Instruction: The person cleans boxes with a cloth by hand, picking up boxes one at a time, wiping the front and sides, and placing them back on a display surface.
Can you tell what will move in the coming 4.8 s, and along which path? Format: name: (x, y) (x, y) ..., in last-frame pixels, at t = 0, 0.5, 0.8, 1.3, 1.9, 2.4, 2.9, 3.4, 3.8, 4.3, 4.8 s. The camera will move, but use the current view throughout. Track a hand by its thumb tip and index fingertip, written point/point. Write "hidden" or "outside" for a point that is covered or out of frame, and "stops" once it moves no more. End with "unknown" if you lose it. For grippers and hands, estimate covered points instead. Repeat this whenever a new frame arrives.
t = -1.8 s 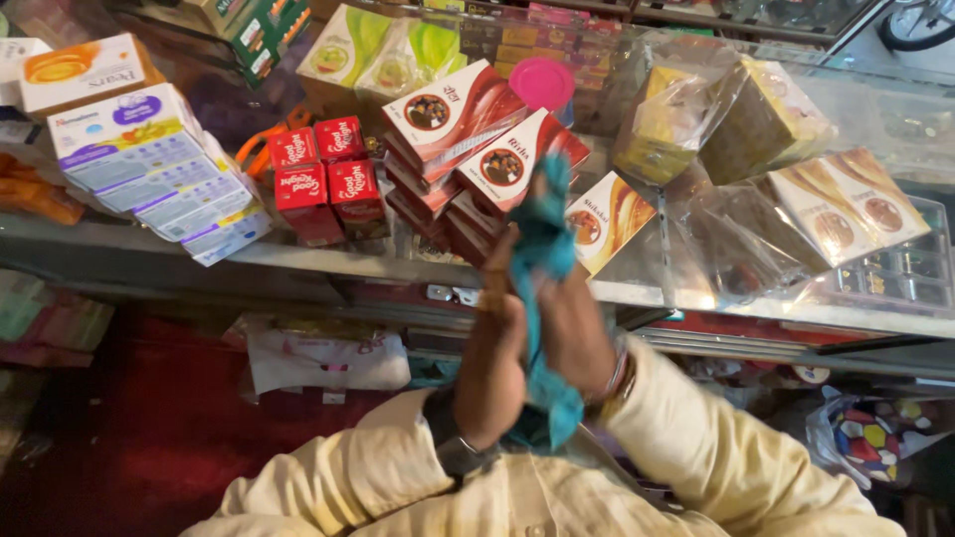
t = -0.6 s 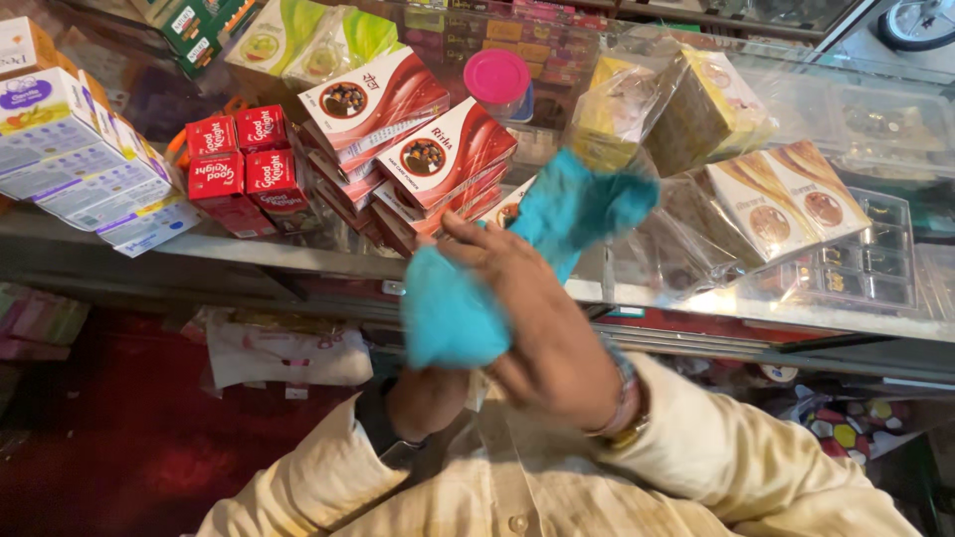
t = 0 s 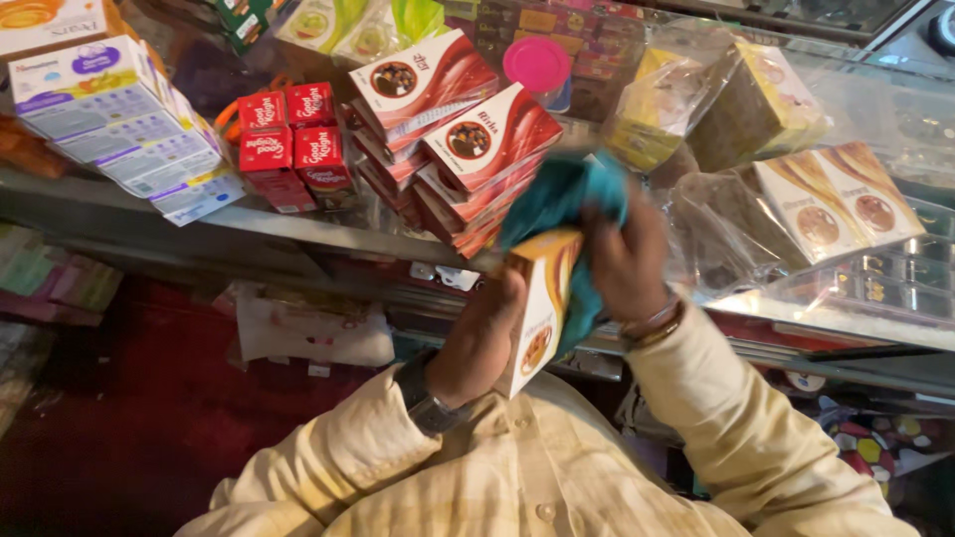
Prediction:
teal cloth: (567, 209) (520, 282) (540, 270) (621, 265) (651, 266) (649, 253) (638, 280) (614, 331) (624, 328) (621, 275) (648, 318)
white and gold Shikakai box: (539, 310) (520, 198) (513, 186) (556, 272) (597, 250) (634, 211) (602, 203) (589, 218) (602, 221) (586, 191) (564, 217)
left hand: (505, 279)/(554, 245) (491, 229)/(523, 190) (498, 201)/(520, 179) (538, 223)/(543, 208) (570, 222)/(567, 217) (638, 251)/(601, 176) (594, 243)/(612, 213) (552, 229)/(601, 215) (549, 238)/(604, 221) (578, 245)/(603, 211) (522, 222)/(571, 200)
right hand: (601, 206)/(588, 181) (516, 328)/(520, 240) (527, 336)/(530, 252) (631, 295)/(636, 234) (676, 256)/(660, 199) (650, 285)/(635, 239) (648, 277)/(640, 201) (642, 346)/(610, 288) (628, 310)/(604, 299) (615, 279)/(618, 190) (663, 309)/(678, 264)

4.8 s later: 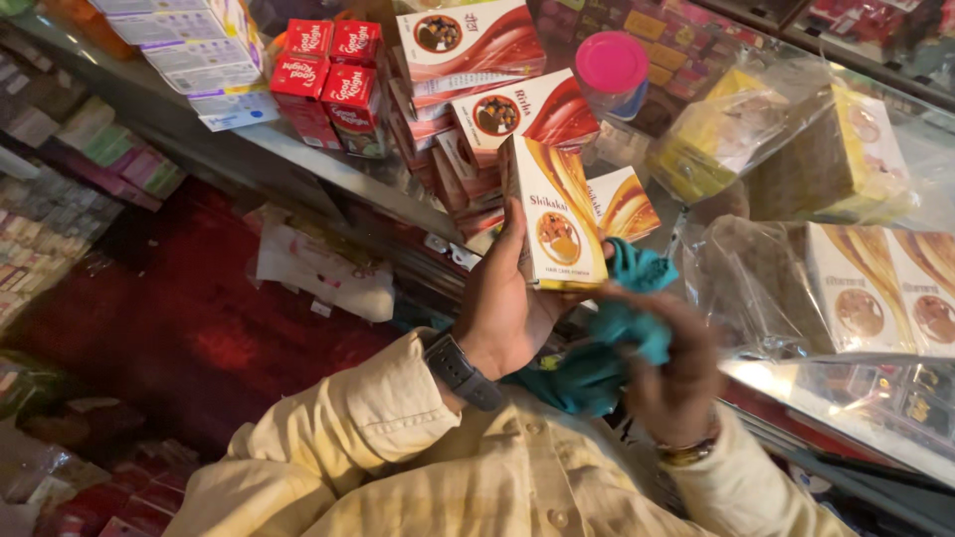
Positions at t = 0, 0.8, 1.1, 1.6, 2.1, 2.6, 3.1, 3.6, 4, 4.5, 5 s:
teal cloth: (604, 340) (637, 295) (655, 290) (621, 354) (667, 273) (644, 348) (872, 424) (699, 410) (726, 383) (729, 400) (767, 410)
white and gold Shikakai box: (557, 213) (625, 211) (597, 265) (609, 269) (630, 265) (654, 194) (640, 197) stops
clear plastic bag around gold boxes: (758, 283) (758, 283) (758, 283) (758, 283) (758, 283) (758, 283) (756, 278) (765, 279) (762, 271) (779, 275) (732, 273)
left hand: (507, 205)/(572, 199) (595, 274)/(614, 239) (593, 299)/(598, 281) (588, 274)/(569, 206) (612, 309)/(627, 253) (633, 248)/(650, 173) (711, 314)/(708, 317) (768, 340)/(764, 340) (788, 325)/(764, 326) (776, 344)/(786, 344) (711, 374)/(714, 365)
right hand: (627, 337)/(650, 292) (670, 294)/(680, 226) (706, 203)/(671, 143) (640, 294)/(635, 248) (657, 250)/(678, 189) (720, 324)/(702, 287) outside (731, 367)/(764, 376) (745, 352)/(763, 355) (755, 357)/(777, 373) (726, 307)/(777, 230)

